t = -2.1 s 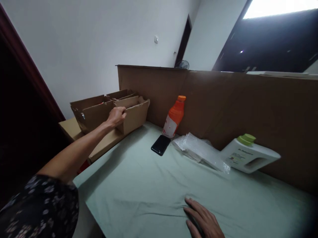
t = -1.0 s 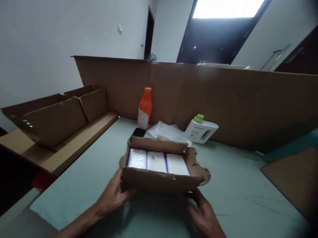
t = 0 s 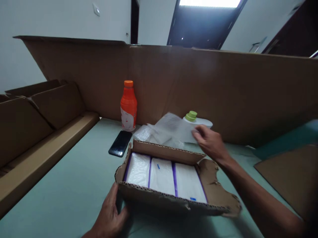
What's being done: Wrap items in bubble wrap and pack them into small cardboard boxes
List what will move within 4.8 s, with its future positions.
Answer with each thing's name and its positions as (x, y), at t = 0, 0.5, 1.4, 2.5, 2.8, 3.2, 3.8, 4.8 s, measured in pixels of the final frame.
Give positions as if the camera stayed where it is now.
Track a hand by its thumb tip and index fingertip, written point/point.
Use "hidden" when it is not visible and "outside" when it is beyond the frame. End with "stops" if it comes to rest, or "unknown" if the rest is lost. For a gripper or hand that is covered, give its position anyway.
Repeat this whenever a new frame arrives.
small cardboard box of white tissue packs: (168, 185) (156, 178) (164, 181) (181, 174) stops
square bubble wrap sheet: (174, 129) outside outside outside outside outside outside outside
left hand: (126, 199)/(123, 178) (122, 209)/(115, 176) (132, 194)/(131, 169) outside/(125, 215) (137, 235)/(145, 209) (138, 200)/(138, 173) (135, 196)/(135, 168) outside/(129, 211)
right hand: (193, 133)/(191, 132) outside (194, 208)/(189, 191) (172, 202)/(167, 192) (171, 231)/(163, 209) (214, 237)/(207, 214) (204, 214)/(199, 189) outside/(195, 233)

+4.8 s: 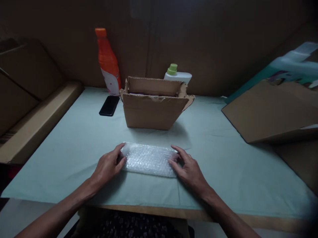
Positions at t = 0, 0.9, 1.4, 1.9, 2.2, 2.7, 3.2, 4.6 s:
small cardboard box of white tissue packs: (153, 105) (153, 105) (153, 105) (153, 105) (153, 105) (153, 105) (156, 107) (265, 175)
square bubble wrap sheet: (149, 160) (149, 160) (154, 177) (160, 87) (154, 97) (157, 97) (156, 96) (272, 160)
left hand: (123, 157)/(125, 144) (124, 155)/(123, 156) (127, 165)/(136, 162) (134, 83)/(138, 85) (135, 93)/(137, 98) (143, 91)/(135, 99) (137, 111)/(130, 99) (176, 161)/(172, 142)
right hand: (171, 160)/(170, 147) (166, 156)/(168, 154) (175, 177)/(168, 169) (187, 86)/(176, 86) (178, 99)/(168, 100) (173, 93)/(178, 100) (174, 120)/(176, 109) (285, 207)/(299, 199)

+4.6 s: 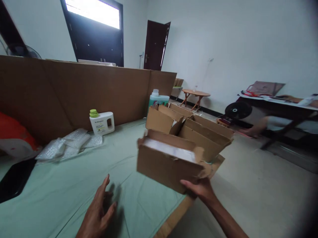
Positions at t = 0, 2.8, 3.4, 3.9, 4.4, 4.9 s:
small cardboard box with red snack bag: hidden hidden outside (32, 201) (60, 174) (66, 175)
right hand: (181, 177)/(185, 166) (60, 201)/(60, 195) (94, 225)/(87, 192) (91, 197)/(85, 179) (99, 151)/(99, 152) (82, 134)/(75, 131)

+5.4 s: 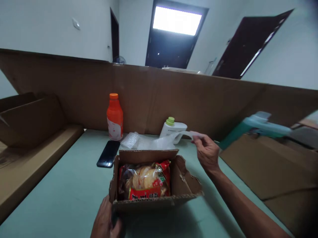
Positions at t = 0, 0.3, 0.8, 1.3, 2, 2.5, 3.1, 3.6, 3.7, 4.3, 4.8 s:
small cardboard box with red snack bag: (149, 184) (147, 187) (153, 196) (164, 162) stops
narrow bubble wrap strip: (179, 137) (211, 196) (204, 206) (204, 206) (185, 201) (168, 222) (157, 212) (157, 212) (157, 212) (157, 212) (150, 214)
narrow bubble wrap strip: (152, 143) (152, 143) (152, 143) (152, 143) (152, 143) (152, 143) (152, 143) (218, 177) (233, 194) outside (152, 211)
left hand: (120, 215)/(121, 194) (119, 213)/(118, 194) (117, 213)/(110, 189) (139, 179)/(128, 162) outside/(135, 203) (143, 231)/(128, 197) (123, 221)/(122, 209) outside/(121, 223) outside/(137, 227) outside (128, 201)/(128, 185)
right hand: (195, 135)/(191, 133) (236, 218)/(226, 211) (186, 229)/(179, 192) (184, 187)/(182, 166) outside/(191, 230) outside/(166, 235) (195, 182)/(189, 173) (218, 168)/(212, 168) (238, 182)/(232, 184) outside (172, 194)/(169, 187)

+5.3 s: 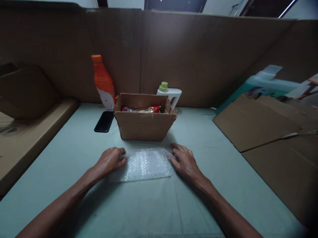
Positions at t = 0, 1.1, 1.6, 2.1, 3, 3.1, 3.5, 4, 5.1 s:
narrow bubble wrap strip: (143, 166) (146, 192) (147, 198) (142, 194) (142, 194) (142, 194) (146, 203) (145, 198) (145, 190)
narrow bubble wrap strip: (144, 163) (145, 190) (147, 196) (141, 192) (141, 192) (141, 192) (146, 201) (145, 196) (145, 189)
left hand: (123, 159)/(123, 159) (132, 149)/(125, 132) (141, 187)/(139, 159) (130, 153)/(125, 136) (116, 179)/(120, 168) (117, 189)/(122, 177) (130, 206)/(135, 187) (125, 212)/(134, 197) (134, 198)/(139, 176)
right hand: (171, 156)/(171, 157) (168, 136)/(166, 126) (167, 170)/(164, 165) (167, 146)/(168, 136) (191, 155)/(183, 164) (179, 155)/(178, 155) (157, 158)/(157, 159) outside/(159, 221) (161, 227)/(151, 229)

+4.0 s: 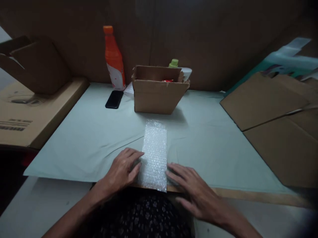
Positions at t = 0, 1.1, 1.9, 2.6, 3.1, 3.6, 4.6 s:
narrow bubble wrap strip: (155, 156) (155, 152) (155, 143) (157, 144) (154, 153) (159, 159) (186, 120)
narrow bubble wrap strip: (155, 155) (154, 151) (155, 143) (157, 144) (154, 153) (158, 159) (186, 120)
left hand: (138, 164)/(145, 156) (145, 157)/(149, 143) (147, 155)/(146, 138) (150, 149)/(152, 138) (153, 158)/(140, 145) (158, 162)/(152, 144) (146, 89)/(151, 82)
right hand: (180, 191)/(166, 172) (166, 178)/(158, 178) (161, 169)/(153, 162) (163, 162)/(157, 156) (161, 159)/(156, 155) (166, 162)/(159, 151) (193, 128)/(191, 122)

